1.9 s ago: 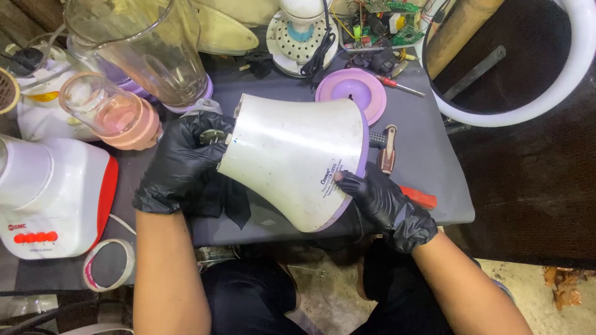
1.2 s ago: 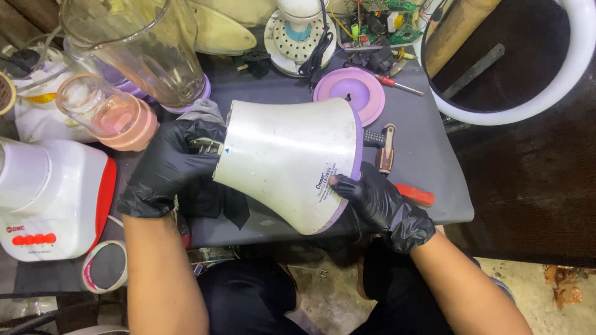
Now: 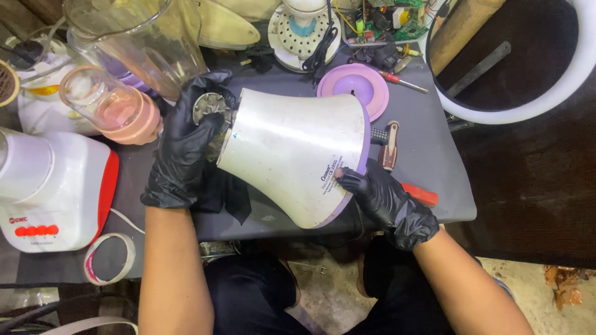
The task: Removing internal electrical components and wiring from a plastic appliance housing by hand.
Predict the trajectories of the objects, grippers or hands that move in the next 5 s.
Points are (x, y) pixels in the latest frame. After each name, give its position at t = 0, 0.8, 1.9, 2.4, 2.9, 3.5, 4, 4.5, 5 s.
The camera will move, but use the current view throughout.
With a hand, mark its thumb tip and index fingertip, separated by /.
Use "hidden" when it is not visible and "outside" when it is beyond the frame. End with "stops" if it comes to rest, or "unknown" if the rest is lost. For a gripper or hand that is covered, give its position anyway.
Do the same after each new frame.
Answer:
small round off-white drive coupler: (210, 108) (225, 116) (226, 124) hidden hidden (211, 133) (210, 118) (218, 128) (216, 128)
left hand: (230, 110)/(221, 78) (235, 122)/(229, 86) (233, 134)/(224, 97) (244, 128)/(237, 107) (238, 140)/(242, 129) (242, 140)/(251, 117) (235, 137)/(232, 103) (237, 136)/(237, 111) (236, 141)/(244, 112)
right hand: (319, 169)/(320, 157) (335, 160)/(325, 154) (334, 162)/(334, 145) (329, 165)/(339, 143) (313, 166)/(334, 147) (302, 165)/(321, 149) (317, 162)/(337, 147) stops

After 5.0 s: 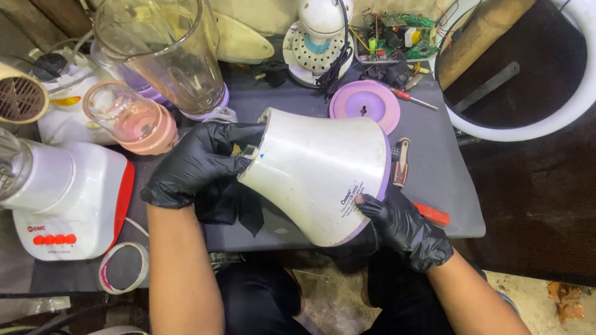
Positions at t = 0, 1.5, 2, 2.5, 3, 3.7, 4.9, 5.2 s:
small round off-white drive coupler: (239, 150) (246, 147) (243, 150) (241, 154) (239, 157) (257, 139) hidden hidden
left hand: (258, 163)/(266, 134) (267, 154)/(260, 132) (257, 157)/(262, 138) (251, 150)/(256, 137) (239, 160)/(248, 141) (257, 146)/(262, 124) (273, 147)/(266, 123) (271, 148)/(268, 128)
right hand: (335, 187)/(349, 170) (343, 184)/(352, 173) (342, 180)/(351, 172) (337, 183)/(352, 161) (333, 189)/(347, 167) (365, 186)/(359, 167) (346, 183)/(358, 176) (348, 182)/(360, 176)

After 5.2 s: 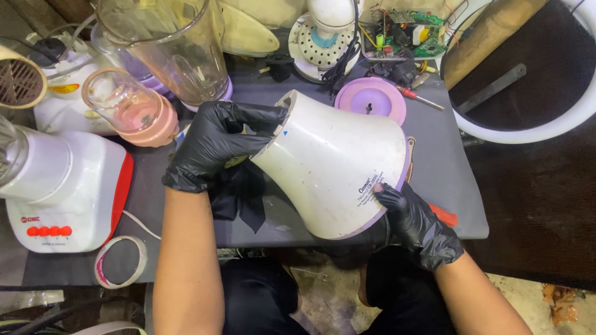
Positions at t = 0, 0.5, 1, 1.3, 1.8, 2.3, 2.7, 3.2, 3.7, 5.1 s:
left hand: (279, 141)/(277, 120) (280, 137)/(275, 123) (279, 135)/(277, 122) (282, 134)/(281, 120) (285, 135)/(284, 118) (277, 135)/(283, 123) (279, 124)/(284, 118) (289, 126)/(287, 111) (278, 128)/(277, 117) (279, 136)/(280, 118)
right hand: (356, 178)/(366, 173) (357, 179)/(367, 176) (356, 179)/(368, 170) (368, 177)/(372, 177) (368, 183)/(372, 178) (354, 169)/(360, 173) (354, 180)/(364, 171) (359, 184)/(367, 167) (373, 156)/(359, 165) (373, 173)/(365, 172)

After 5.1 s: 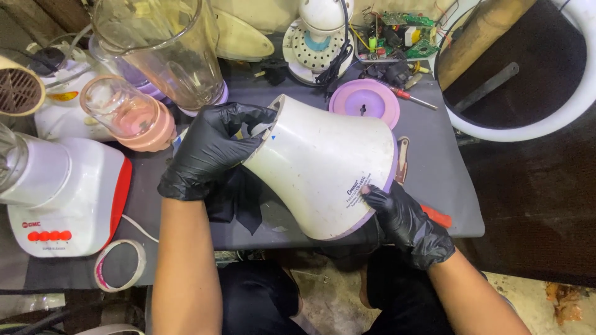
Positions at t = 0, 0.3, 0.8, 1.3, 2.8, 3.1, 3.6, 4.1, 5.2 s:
right hand: (366, 171)/(358, 171) (364, 175)/(358, 166) (348, 180)/(354, 167) (350, 184)/(352, 166) (380, 174)/(361, 162) (375, 176)/(361, 164) (374, 178)/(364, 165) (368, 180)/(362, 164) (354, 180)/(355, 164)

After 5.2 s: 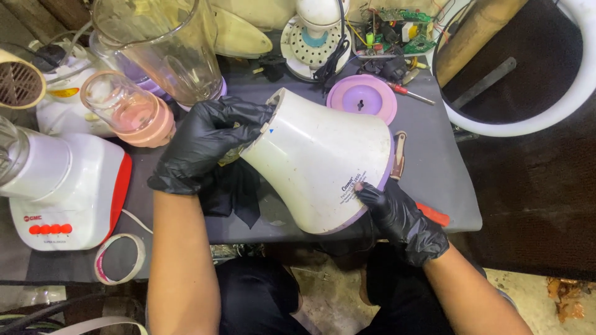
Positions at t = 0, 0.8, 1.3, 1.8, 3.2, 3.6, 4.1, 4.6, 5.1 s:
left hand: (263, 127)/(266, 118) (269, 125)/(268, 112) (270, 128)/(271, 108) (272, 127)/(271, 115) (277, 127)/(270, 117) (268, 127)/(270, 118) (268, 130)/(267, 120) (267, 123)/(266, 121) (263, 130)/(262, 117)
right hand: (350, 177)/(351, 161) (367, 172)/(355, 160) unknown

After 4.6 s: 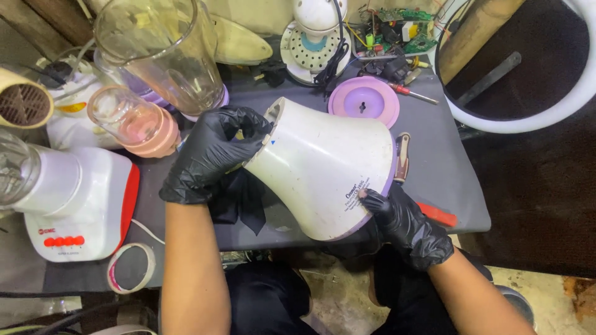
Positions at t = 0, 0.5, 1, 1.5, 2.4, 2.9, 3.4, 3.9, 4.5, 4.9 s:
left hand: (270, 132)/(268, 130) (266, 139)/(264, 126) (264, 144)/(263, 118) (265, 146)/(268, 131) (276, 127)/(275, 126) (264, 141)/(263, 142) (286, 129)/(275, 122) (276, 145)/(273, 130) (269, 146)/(264, 135) (267, 139)/(269, 128)
right hand: (362, 174)/(352, 171) (363, 170)/(352, 168) (361, 168)/(350, 167) (360, 167)/(348, 166) (357, 171)/(358, 164) (360, 177)/(355, 164) (364, 182)/(354, 167) (368, 184)/(351, 185) (355, 180)/(352, 180) (357, 181)/(356, 180)

